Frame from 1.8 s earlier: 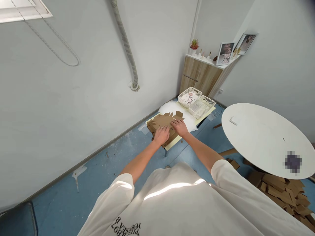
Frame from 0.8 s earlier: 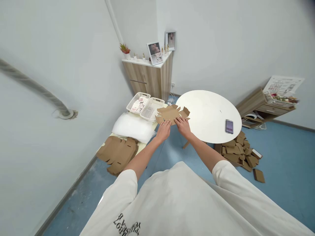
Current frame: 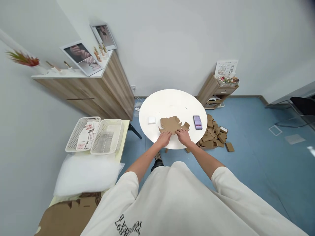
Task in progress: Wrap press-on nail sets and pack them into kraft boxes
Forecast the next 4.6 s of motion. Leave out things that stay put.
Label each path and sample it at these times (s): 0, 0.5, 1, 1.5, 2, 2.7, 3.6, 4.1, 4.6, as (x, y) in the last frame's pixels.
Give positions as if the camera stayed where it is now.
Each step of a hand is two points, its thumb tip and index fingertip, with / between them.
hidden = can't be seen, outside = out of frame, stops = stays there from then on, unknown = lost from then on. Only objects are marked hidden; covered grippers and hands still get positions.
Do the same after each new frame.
kraft cardboard mailer box: (173, 125) (170, 118) stops
left hand: (170, 136)/(173, 133) (164, 127)/(168, 127) (163, 128)/(166, 126) (167, 126)/(168, 123) (167, 126)/(170, 120) (167, 126)/(170, 121) (167, 125)/(169, 123) (165, 125)/(168, 123) (160, 122)/(160, 118)
right hand: (178, 134)/(175, 132) (174, 127)/(171, 127) (174, 128)/(172, 128) (174, 125)/(173, 125) unknown

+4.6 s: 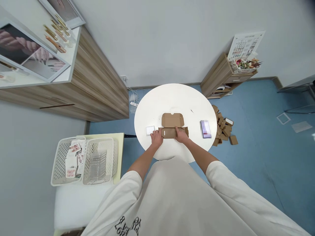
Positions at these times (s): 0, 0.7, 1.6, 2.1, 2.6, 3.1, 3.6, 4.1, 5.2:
left hand: (162, 137)/(161, 129) (167, 140)/(168, 131) (164, 139)/(166, 136) (165, 139)/(167, 134) (165, 139)/(169, 130) (165, 139)/(168, 132) (165, 140)/(169, 133) stops
right hand: (175, 138)/(176, 126) (175, 138)/(176, 126) (175, 138)/(177, 125) (175, 138)/(177, 126) (175, 138)/(176, 126) (187, 138)/(188, 129) (184, 135)/(183, 127) (179, 137)/(179, 133) (181, 139)/(179, 134)

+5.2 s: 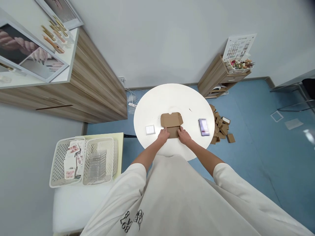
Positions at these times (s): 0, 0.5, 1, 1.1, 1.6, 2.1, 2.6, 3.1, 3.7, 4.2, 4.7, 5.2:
small press-on nail case with white insert: (150, 130) (150, 130) (150, 130) (150, 130) (155, 129) (172, 133) (173, 132) (172, 133) (172, 133) (172, 133) hidden hidden
left hand: (165, 139)/(168, 134) (166, 139)/(168, 134) (150, 131)/(146, 128) (150, 131)/(146, 129) (153, 130)/(151, 128) (171, 135)/(169, 131) (174, 140)/(176, 137) (164, 129)/(164, 125) (165, 121)/(164, 121) (158, 117)/(165, 121) (164, 133)/(164, 130) (164, 138)/(164, 130)
right hand: (180, 137)/(179, 132) (179, 137)/(176, 126) (179, 137)/(176, 127) (179, 137)/(177, 127) (179, 137)/(176, 126) (179, 137)/(177, 126) (180, 137)/(177, 126) (184, 130)/(186, 123) (184, 121)/(184, 119) (190, 118)/(182, 120) (179, 132)/(178, 130) (179, 136)/(178, 130)

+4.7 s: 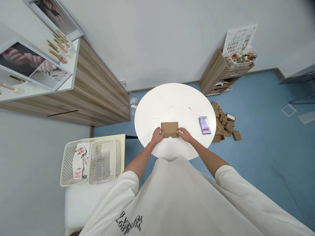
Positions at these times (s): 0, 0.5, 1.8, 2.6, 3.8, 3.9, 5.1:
left hand: (163, 133)/(163, 130) (164, 138)/(163, 130) (162, 128)/(164, 123) (162, 128)/(164, 124) (161, 133)/(160, 123) (161, 132)/(158, 122) (165, 139)/(163, 130)
right hand: (178, 131)/(177, 129) (178, 135)/(177, 129) (180, 128)/(178, 122) (179, 128)/(177, 123) (178, 130)/(181, 123) (178, 128)/(182, 122) (177, 138)/(180, 131)

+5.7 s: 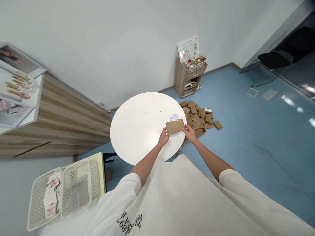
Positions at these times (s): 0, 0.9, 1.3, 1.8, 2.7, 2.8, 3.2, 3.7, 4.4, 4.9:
kraft cardboard mailer box: (175, 126) (202, 127) hidden hidden hidden hidden hidden hidden hidden hidden
left hand: (169, 136)/(168, 127) (193, 128)/(192, 123) (186, 129)/(186, 125) (162, 139)/(160, 133) (116, 170)/(114, 164) (113, 172)/(111, 166) (101, 186)/(98, 181) (76, 195)/(74, 189) (68, 191)/(65, 186) (66, 191)/(63, 185)
right hand: (183, 129)/(185, 124) (207, 128)/(205, 126) (199, 127)/(197, 125) (176, 130)/(174, 128) (125, 158)/(124, 156) (121, 159)/(120, 158) (112, 167)/(111, 167) (83, 178)/(82, 177) (74, 187)/(73, 180) (68, 183)/(71, 177)

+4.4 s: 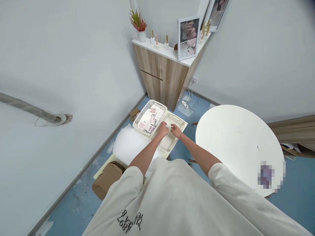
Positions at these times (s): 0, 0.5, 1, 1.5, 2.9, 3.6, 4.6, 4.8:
small clear plastic case: (168, 125) (170, 125) (189, 126) (229, 151) (232, 161) (233, 163) (236, 163) (237, 163)
left hand: (166, 129)/(167, 125) (167, 128)/(168, 123) (184, 130)/(187, 123) (224, 156)/(225, 146) (234, 174)/(232, 166) (230, 172)/(230, 163) (233, 161)/(233, 159) (234, 161)/(233, 159)
right hand: (171, 131)/(170, 125) (173, 127)/(173, 123) (194, 128)/(192, 124) (235, 155)/(233, 149) (235, 169)/(232, 159) (233, 175)/(233, 166) (242, 166)/(237, 164) (243, 166)/(238, 165)

